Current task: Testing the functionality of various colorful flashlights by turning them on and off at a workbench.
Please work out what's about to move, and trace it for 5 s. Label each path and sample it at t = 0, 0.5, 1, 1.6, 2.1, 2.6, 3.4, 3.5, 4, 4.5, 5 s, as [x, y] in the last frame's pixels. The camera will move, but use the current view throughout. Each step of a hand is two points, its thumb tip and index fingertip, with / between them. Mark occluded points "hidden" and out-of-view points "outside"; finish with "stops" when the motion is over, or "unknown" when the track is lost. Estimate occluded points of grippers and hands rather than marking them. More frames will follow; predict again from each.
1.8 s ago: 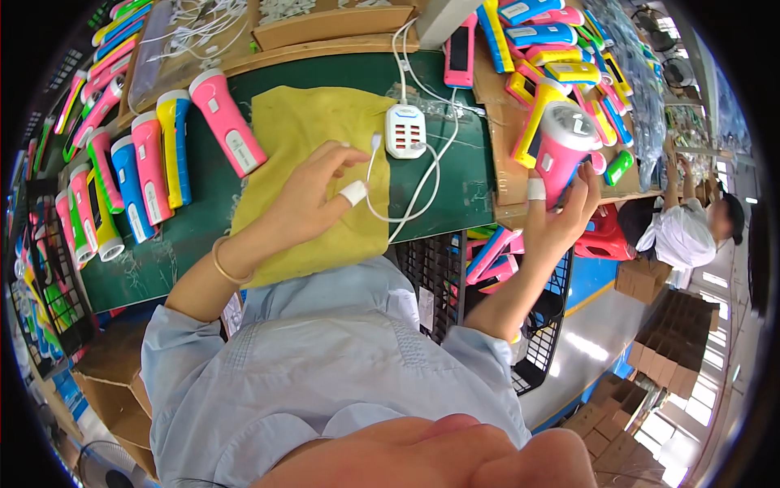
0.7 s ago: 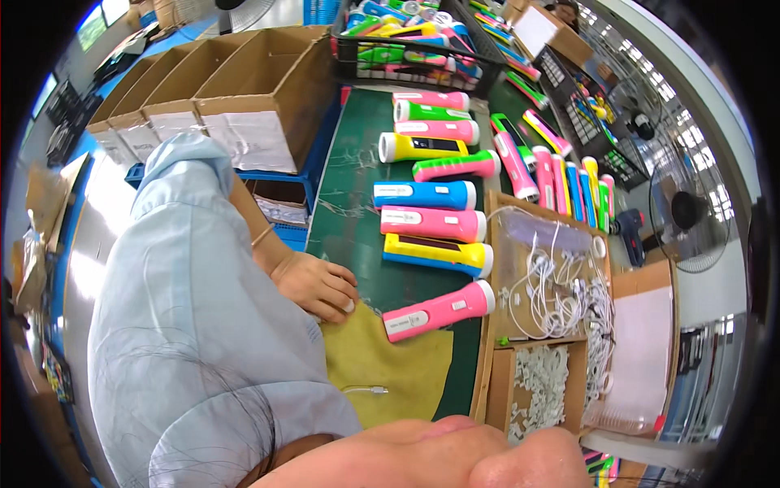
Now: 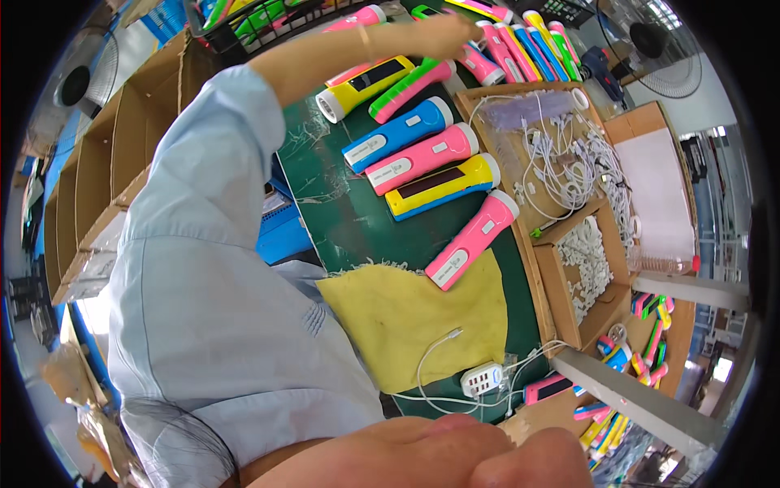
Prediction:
pink and blue flashlight: [479, 63] [536, 72] [458, 455] [432, 312] [425, 314] [500, 233] [466, 286] [450, 293] [447, 303] [447, 302] [434, 306]
white USB charging cable: [420, 381] [420, 381] [420, 381] [429, 398] [427, 396] [439, 402] [438, 407] [440, 396] [427, 403] [450, 411] [458, 415]
left hand: [456, 54]/[472, 43] [494, 63]/[517, 44] [410, 292]/[418, 338] [472, 303]/[467, 319] [457, 312]/[458, 317] [515, 250]/[515, 207] [486, 251]/[511, 287] [474, 245]/[495, 292] [461, 295]/[481, 308] [450, 335]/[476, 287] [451, 331]/[462, 305]
right hand: [509, 442]/[513, 438] [479, 411]/[487, 406] [491, 408]/[516, 377] [437, 331]/[458, 329] [450, 329]/[467, 327] [459, 333]/[468, 331] [382, 347]/[396, 339] [370, 357]/[373, 345] [402, 320]/[426, 325] [440, 355]/[428, 355] [445, 356]/[436, 356]

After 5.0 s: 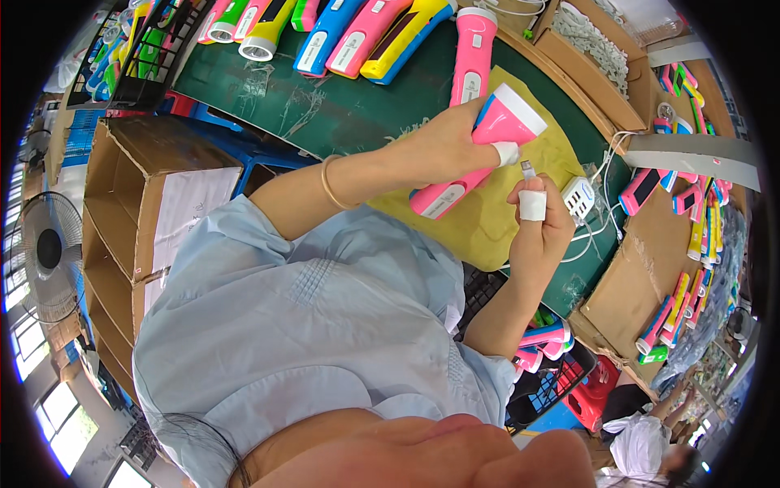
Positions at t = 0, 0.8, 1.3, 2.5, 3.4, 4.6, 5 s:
pink and blue flashlight: [481, 149] [492, 146] [487, 134] hidden hidden hidden hidden
pink and green flashlight: hidden hidden hidden outside [524, 173] [511, 11] [505, 105]
white USB charging cable: [583, 237] [578, 237] [550, 246] [575, 237] [556, 241] [582, 233] [578, 233]
left hand: [514, 156]/[507, 129] [499, 177]/[489, 116] [488, 170]/[479, 88] outside [462, 195]/[478, 178] [538, 38]/outside [538, 70]/[540, 86]
right hand: [526, 185]/[517, 193] [515, 163]/[516, 175] [514, 156]/[513, 162] [539, 220]/[540, 195] [510, 177]/[515, 169] [548, 192]/[544, 178] [523, 141]/[531, 135]

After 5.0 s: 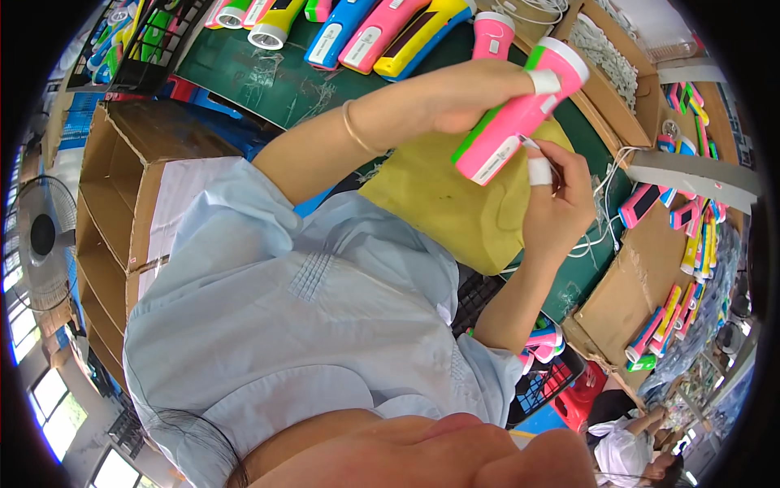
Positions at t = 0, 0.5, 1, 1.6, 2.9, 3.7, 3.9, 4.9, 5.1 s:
pink and green flashlight: [518, 113] [492, 100] [490, 125] [491, 130] [498, 139] [494, 130] [496, 122] [650, 288] [670, 284]
white USB charging cable: [583, 248] [544, 221] [544, 239] [572, 246] [562, 252] [546, 231] [538, 239] [540, 264] [522, 269]
left hand: [556, 84]/[554, 98] [477, 21]/[539, 69] [500, 113]/[526, 110] [515, 150]/[504, 104] [531, 83]/[538, 99] [508, 57]/[532, 78] [471, 38]/[518, 69] outside outside
right hand: [534, 152]/[542, 147] [442, 224]/[443, 209] [468, 170]/[491, 158] [527, 190]/[511, 198] [516, 159]/[511, 137] [492, 137]/[477, 133] [488, 148]/[528, 131] [623, 278]/[631, 269] [580, 228]/[581, 213]

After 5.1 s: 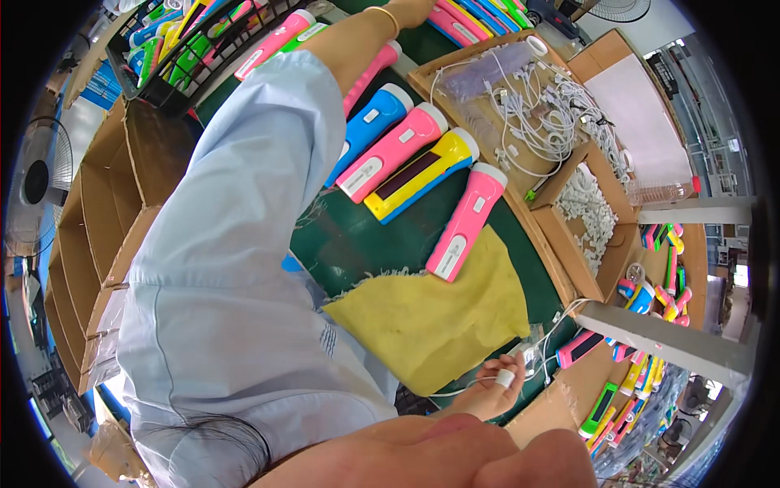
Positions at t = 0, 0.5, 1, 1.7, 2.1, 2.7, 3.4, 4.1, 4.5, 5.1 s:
pink and blue flashlight: hidden outside [464, 349] [464, 313] [473, 286] [484, 275] [461, 297] [449, 298] [436, 305] [446, 288]
white USB charging cable: [451, 393] [503, 380] [477, 404] [475, 388] [487, 387] [492, 397] [486, 402] [496, 402] [460, 381] [474, 391]
left hand: [423, 9]/[426, 3] outside [485, 255]/[521, 258] [502, 288]/[504, 299] [507, 273]/[505, 265] [517, 241]/[516, 253] [488, 271]/[489, 265] [468, 256]/[487, 251] [431, 198]/[484, 253] [476, 293]/[475, 266]
right hand: [512, 367]/[518, 353] [492, 329]/[489, 317] [448, 364]/[478, 337] [454, 344]/[468, 327] [479, 352]/[491, 331] [478, 312]/[487, 309] [449, 340]/[456, 323] [407, 369]/[416, 352] [361, 378]/[354, 369] [455, 333]/[445, 333]

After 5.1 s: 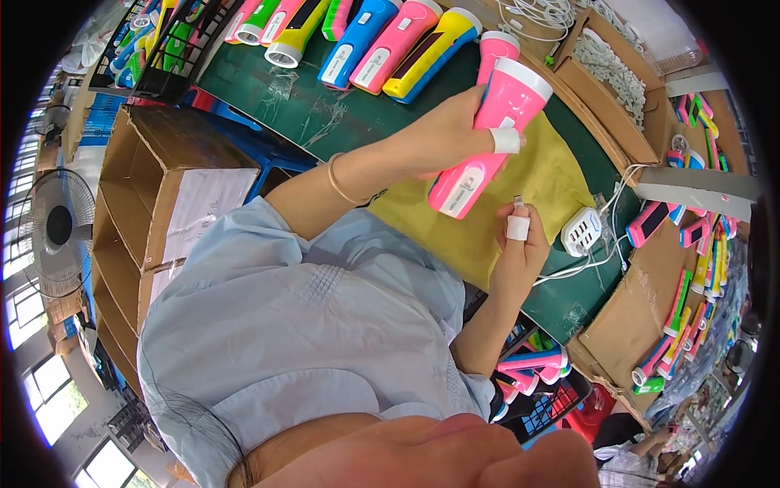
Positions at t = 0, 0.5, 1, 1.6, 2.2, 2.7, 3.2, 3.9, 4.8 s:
pink and blue flashlight: [490, 137] [485, 136] [486, 148] [468, 113] [496, 148] [484, 141] [520, 166] [627, 341] [627, 341]
white USB charging cable: [551, 276] [562, 269] [566, 264] [589, 267] [541, 251] [546, 265] [546, 280] [526, 277] [547, 259]
left hand: [523, 138]/[514, 121] [513, 147]/[498, 118] [492, 178]/[492, 121] [500, 108]/[487, 92] [487, 70]/[516, 115] [445, 56]/[504, 97] [517, 78]/[542, 116] outside [515, 184]/[529, 158]
right hand: [516, 210]/[505, 214] [522, 194]/[504, 205] [512, 169]/[506, 184] [560, 206]/[567, 179] [485, 168]/[475, 158] [475, 180]/[493, 170] [550, 183]/[516, 170] [572, 217]/[573, 203] [508, 208]/[512, 195]

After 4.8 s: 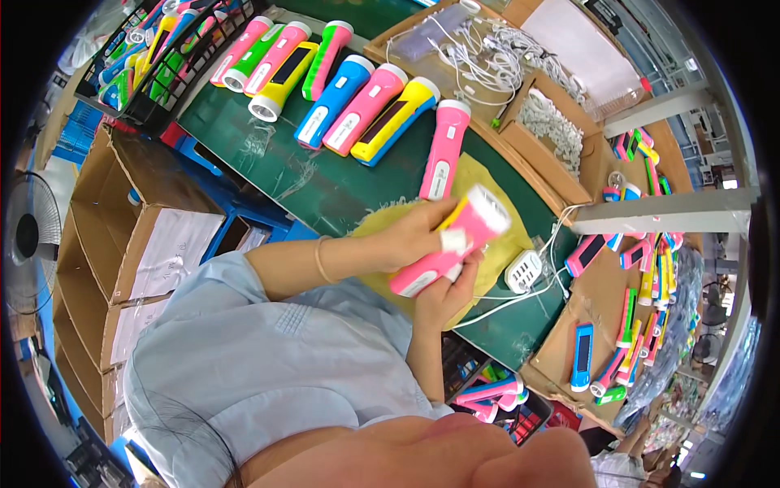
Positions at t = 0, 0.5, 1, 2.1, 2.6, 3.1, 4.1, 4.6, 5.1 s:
pink and yellow flashlight: [451, 242] [461, 219] [464, 200] [466, 181] [460, 255] [444, 234] [461, 210] [459, 210] [453, 213]
white USB charging cable: [494, 298] [496, 312] [502, 308] [502, 292] [500, 298] [506, 307] [510, 303] [502, 304] [496, 296]
left hand: [463, 236]/[475, 213] [489, 199]/[488, 205] [487, 181]/[488, 183] [473, 143]/[499, 164] [433, 282]/[470, 231] [441, 267]/[451, 202] [457, 240]/[451, 184] [485, 198]/[482, 181] [451, 145]/[465, 172]
right hand: [457, 257]/[460, 245] [469, 262]/[469, 257] [483, 265]/[485, 252] [424, 272]/[431, 249] [405, 273]/[440, 246] [467, 270]/[458, 271] [468, 227]/[467, 239] [467, 238]/[461, 218] [454, 223]/[444, 210]

